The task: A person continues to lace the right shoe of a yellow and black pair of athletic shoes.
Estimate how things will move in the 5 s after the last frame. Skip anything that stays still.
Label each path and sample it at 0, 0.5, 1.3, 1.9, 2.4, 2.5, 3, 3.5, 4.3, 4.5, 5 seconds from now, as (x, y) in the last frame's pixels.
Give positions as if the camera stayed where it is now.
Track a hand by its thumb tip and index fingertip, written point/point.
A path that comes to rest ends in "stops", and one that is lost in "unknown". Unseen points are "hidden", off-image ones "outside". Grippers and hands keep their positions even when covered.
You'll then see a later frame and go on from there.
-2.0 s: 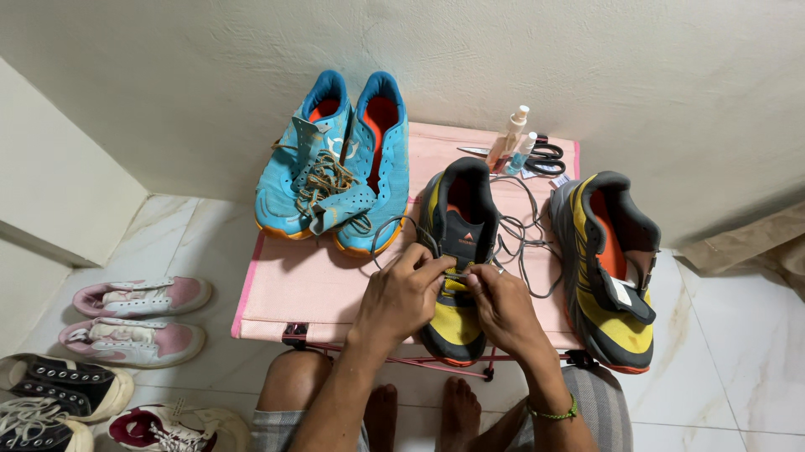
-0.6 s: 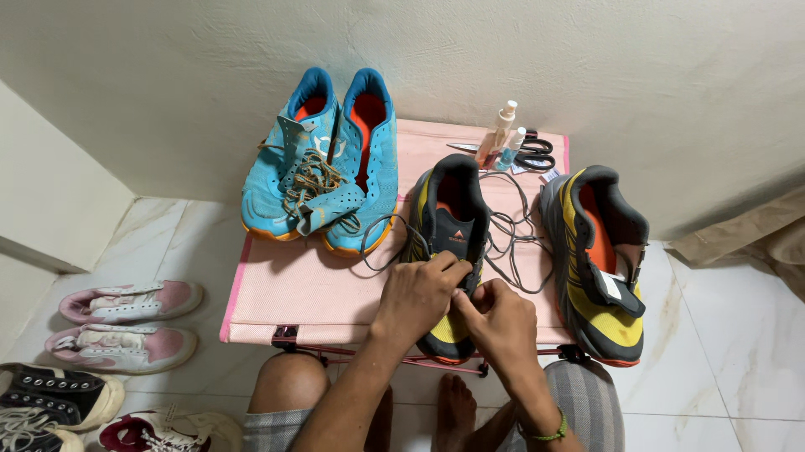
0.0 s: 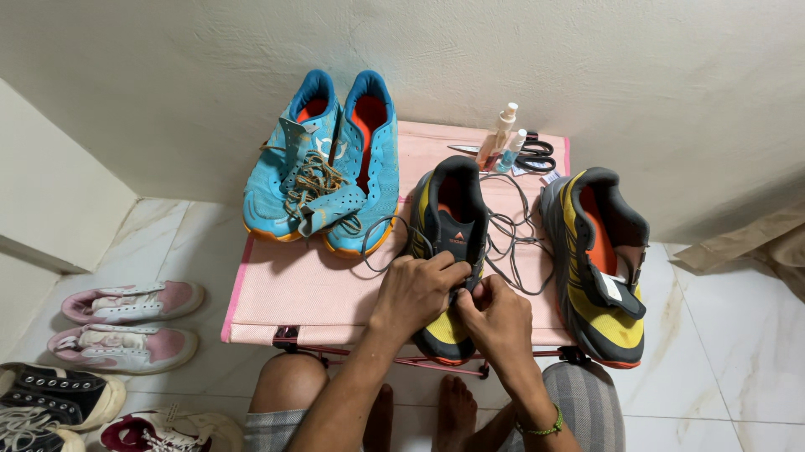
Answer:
gray shoelace: (483, 265) (483, 265) (483, 263) (478, 270) (478, 270) (478, 271) (481, 262) (457, 275) (471, 271) stops
left hand: (453, 280)/(459, 278) (464, 278)/(452, 282) (461, 267)/(454, 272) (457, 279)/(465, 269) (453, 279)/(461, 281) (455, 276)/(459, 284) (460, 272)/(449, 283) (451, 268)/(441, 271) (452, 273)/(458, 267) stops
right hand: (462, 294)/(476, 299) (460, 291)/(478, 292) (466, 301)/(455, 278) (487, 277)/(483, 267) (487, 276)/(482, 269) (479, 289)/(478, 281) (457, 295)/(454, 291) (461, 287)/(459, 287) (486, 271)/(490, 260) stops

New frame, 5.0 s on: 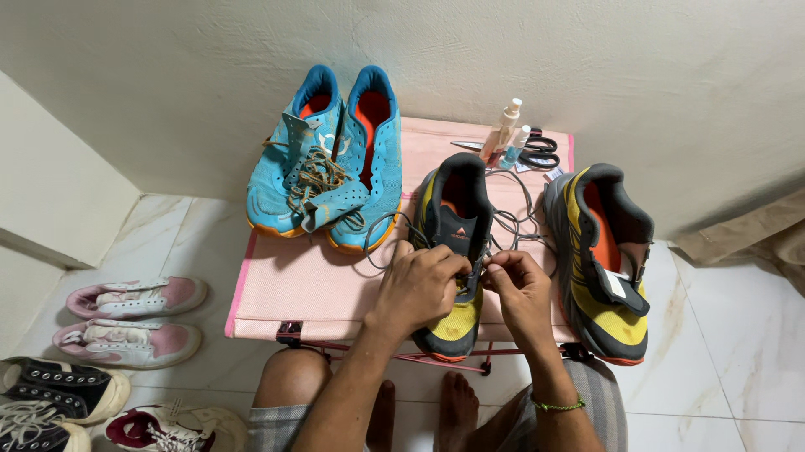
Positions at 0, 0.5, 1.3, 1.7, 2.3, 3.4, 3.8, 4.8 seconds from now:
gray shoelace: (479, 266) (478, 260) (475, 267) (469, 271) (451, 265) (443, 264) (436, 259) (437, 260)
left hand: (451, 278)/(465, 268) (457, 282)/(470, 262) (456, 280)/(459, 273) (455, 274)/(458, 272) (418, 254)/(417, 244) (441, 249)/(427, 256) (428, 248)/(430, 253) (426, 257)/(428, 239)
right hand: (491, 264)/(491, 260) (473, 267)/(486, 264) (476, 276)/(480, 261) (475, 278)/(479, 268) (468, 271)/(469, 261) (446, 275)/(450, 268) stops

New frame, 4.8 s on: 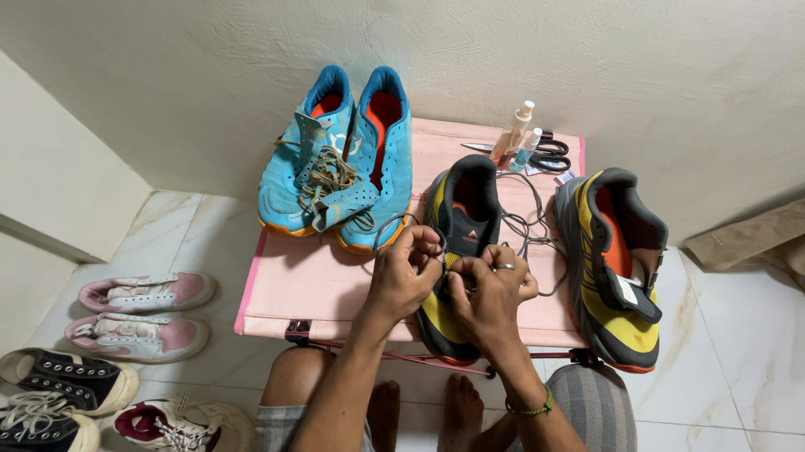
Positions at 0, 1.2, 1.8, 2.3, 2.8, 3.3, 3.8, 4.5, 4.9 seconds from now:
gray shoelace: (445, 262) (455, 272) (449, 267) (452, 269) (458, 275) (468, 279) (467, 277) (469, 277) (478, 277)
left hand: (434, 259)/(437, 241) (451, 257)/(433, 236) (437, 253)/(424, 238) (436, 260)/(452, 261) (432, 254)/(429, 255) (436, 262)/(441, 257) (455, 258)/(437, 265) (466, 271)/(454, 263) (470, 278)/(479, 272)
right hand: (452, 276)/(460, 273) (461, 289)/(464, 268) (457, 278)/(459, 272) (459, 279)/(461, 267) (479, 280)/(475, 256) (518, 270)/(515, 258) (481, 292)/(502, 275) (486, 278)/(478, 274) (474, 292)/(504, 272)

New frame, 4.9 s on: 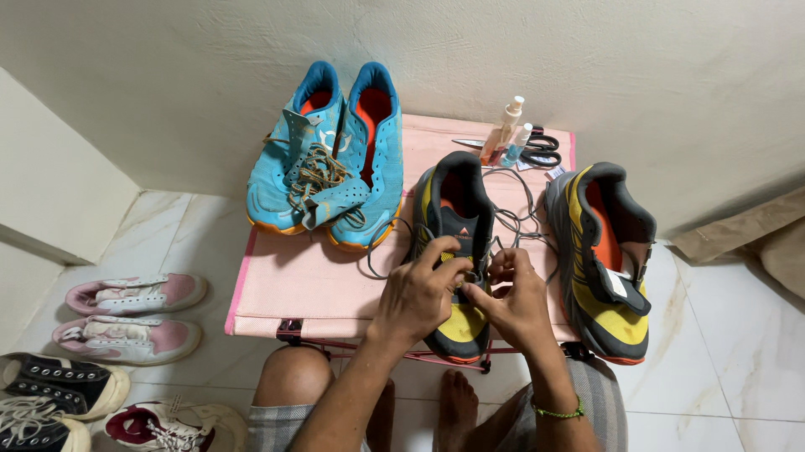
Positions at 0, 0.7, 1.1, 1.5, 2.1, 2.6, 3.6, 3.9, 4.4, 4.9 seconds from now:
gray shoelace: (470, 272) (471, 276) (467, 268) (462, 274) (458, 273) (446, 270) (442, 261) stops
left hand: (462, 273)/(471, 267) (455, 273)/(474, 263) (460, 277)/(470, 265) (453, 273)/(455, 270) (455, 274)/(449, 269) (435, 242)/(424, 235) (433, 256)/(427, 243) (431, 258)/(449, 249) (431, 262)/(429, 262) (441, 239)/(433, 266)
right hand: (467, 288)/(496, 266) (474, 288)/(493, 278) (469, 281)/(476, 266) (477, 276)/(477, 271) (471, 275)/(471, 275) (450, 279)/(458, 272) stops

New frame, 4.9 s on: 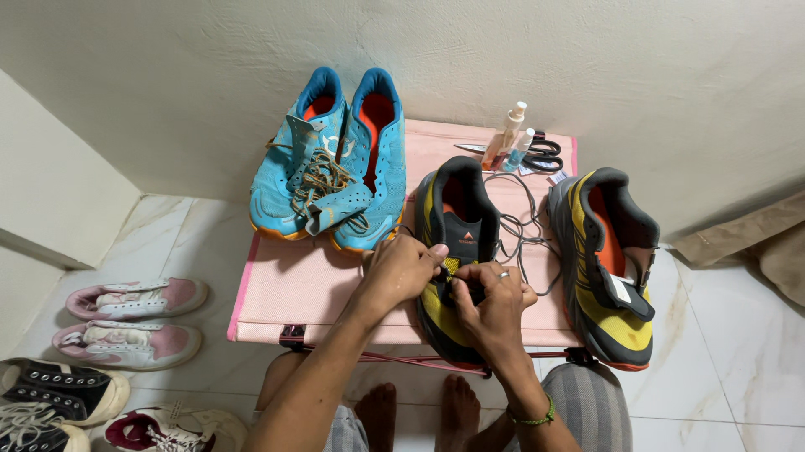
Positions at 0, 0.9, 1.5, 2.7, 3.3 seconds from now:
gray shoelace: (447, 270) (450, 273) (449, 273) (461, 280) (465, 279)
left hand: (445, 245)/(437, 272) (438, 253)/(444, 259) (437, 260)/(445, 262) (430, 238)/(424, 231) (444, 265)/(425, 235)
right hand: (456, 281)/(458, 277) (451, 284)/(456, 280) (457, 284)/(457, 282) (478, 297)/(490, 261) (484, 286)/(497, 273)

